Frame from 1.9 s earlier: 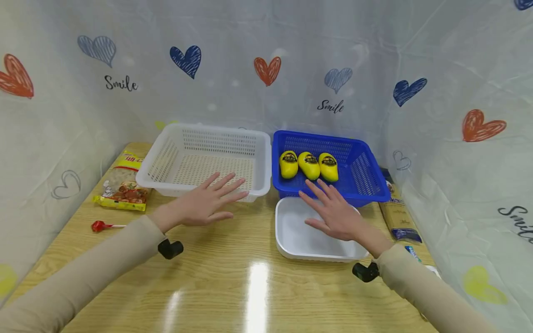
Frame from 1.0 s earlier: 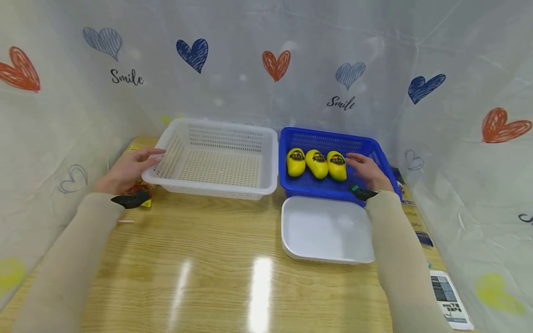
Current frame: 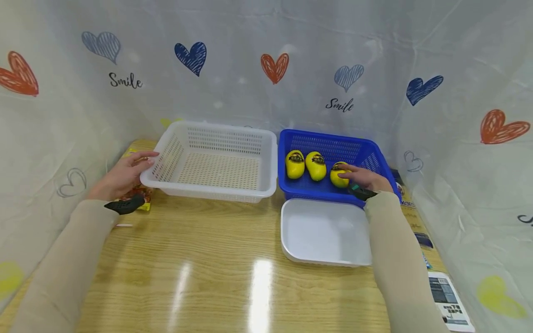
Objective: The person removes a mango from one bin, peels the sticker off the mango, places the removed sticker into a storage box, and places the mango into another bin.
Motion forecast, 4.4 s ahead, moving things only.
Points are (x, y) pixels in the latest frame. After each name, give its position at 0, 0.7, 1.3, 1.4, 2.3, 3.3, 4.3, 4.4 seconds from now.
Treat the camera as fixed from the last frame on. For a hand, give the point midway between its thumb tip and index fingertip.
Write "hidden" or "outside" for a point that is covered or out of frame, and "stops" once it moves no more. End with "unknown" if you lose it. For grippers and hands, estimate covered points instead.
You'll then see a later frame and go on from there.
yellow mango: (340, 175) (347, 178) (345, 170) (342, 175) (252, 231) (242, 238) stops
black and gold sticker: (341, 166) (349, 171) (345, 164) (342, 168) (251, 224) (241, 233) stops
left hand: (153, 156) (152, 157) (151, 158) (151, 158) (151, 155) (149, 153) (237, 233) (238, 232)
right hand: (337, 171) (343, 170) (342, 166) (338, 170) (250, 228) (237, 234) (245, 223) (245, 224)

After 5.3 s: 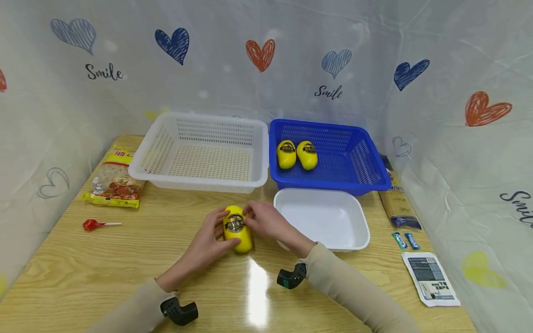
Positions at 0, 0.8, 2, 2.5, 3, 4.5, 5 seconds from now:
black and gold sticker: (235, 223) (237, 222) (295, 212) (294, 218) (289, 217) stops
right hand: (242, 218) (238, 221) (295, 214) (293, 216) (288, 216) (289, 218) (261, 218)

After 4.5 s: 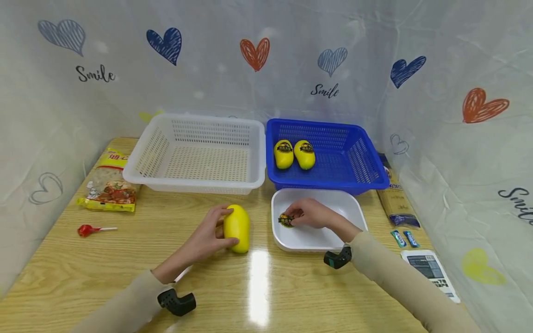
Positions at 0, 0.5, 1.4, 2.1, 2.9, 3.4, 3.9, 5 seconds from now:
yellow mango: (237, 228) (239, 231) (233, 233) (232, 239) (234, 251) (216, 213) (212, 161) (215, 171)
left hand: (234, 226) (235, 225) (186, 197) (134, 165) stops
right hand: (287, 219) (258, 220) (230, 237) (226, 246) (225, 256) (211, 213) (206, 155) (213, 162)

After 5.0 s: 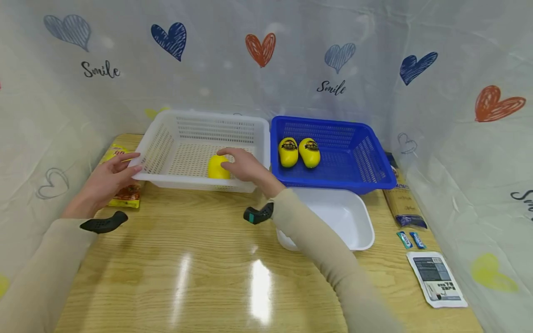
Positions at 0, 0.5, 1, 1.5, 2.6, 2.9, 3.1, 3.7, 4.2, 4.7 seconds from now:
yellow mango: (310, 153) (310, 153) (310, 153) (310, 153) (307, 153) (317, 156) (321, 158) (321, 160) (324, 152) (307, 181)
black and gold sticker: (311, 145) (311, 145) (311, 145) (311, 145) (308, 146) (315, 150) (321, 151) (321, 154) (325, 145) (309, 175)
right hand: (217, 160) (270, 192) (328, 149) (323, 144) (305, 153) (316, 153) (321, 153) (314, 156) (320, 146) (305, 177)

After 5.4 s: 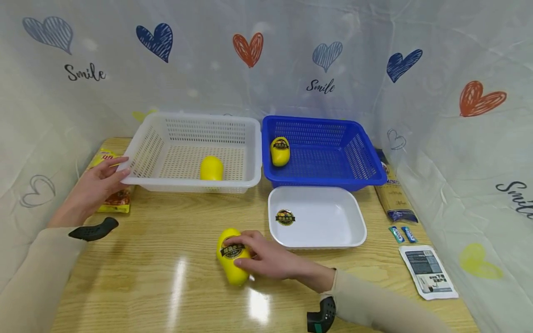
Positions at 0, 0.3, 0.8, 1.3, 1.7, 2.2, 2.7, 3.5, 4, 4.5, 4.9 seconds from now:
yellow mango: (233, 256) (228, 250) (225, 242) (226, 241) (229, 240) (229, 240) (226, 236) stops
black and gold sticker: (232, 249) (225, 244) (225, 236) (226, 234) (228, 233) (229, 233) (226, 228) (229, 229) (230, 229) (231, 218) (297, 203)
left hand: (125, 164) (125, 164) (124, 162) (151, 186) (222, 233) (225, 234) stops
right hand: (227, 252) (219, 249) (221, 239) (239, 218) (234, 219) (234, 224) (231, 224) (233, 220) (229, 222) (232, 214) (292, 202)

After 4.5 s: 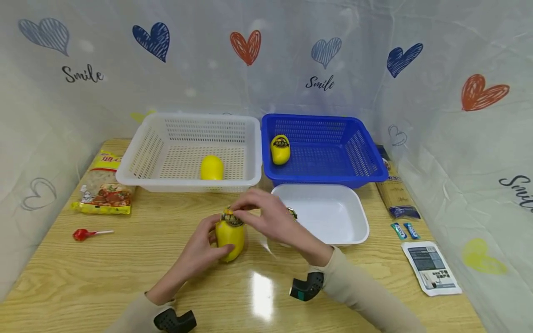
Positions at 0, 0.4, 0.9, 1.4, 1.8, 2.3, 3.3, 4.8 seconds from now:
yellow mango: (230, 236) (230, 236) (231, 236) (230, 236) (230, 236) (230, 236) (239, 234) (230, 162)
black and gold sticker: (232, 218) (298, 202) (309, 212) (308, 216) (308, 216) (309, 216) (308, 216) hidden
left hand: (227, 232) (228, 232) (227, 233) (228, 232) (228, 233) (228, 232) (227, 229) (123, 169)
right hand: (232, 214) (293, 201) (305, 212) (304, 216) (305, 217) (306, 217) (238, 227) (224, 153)

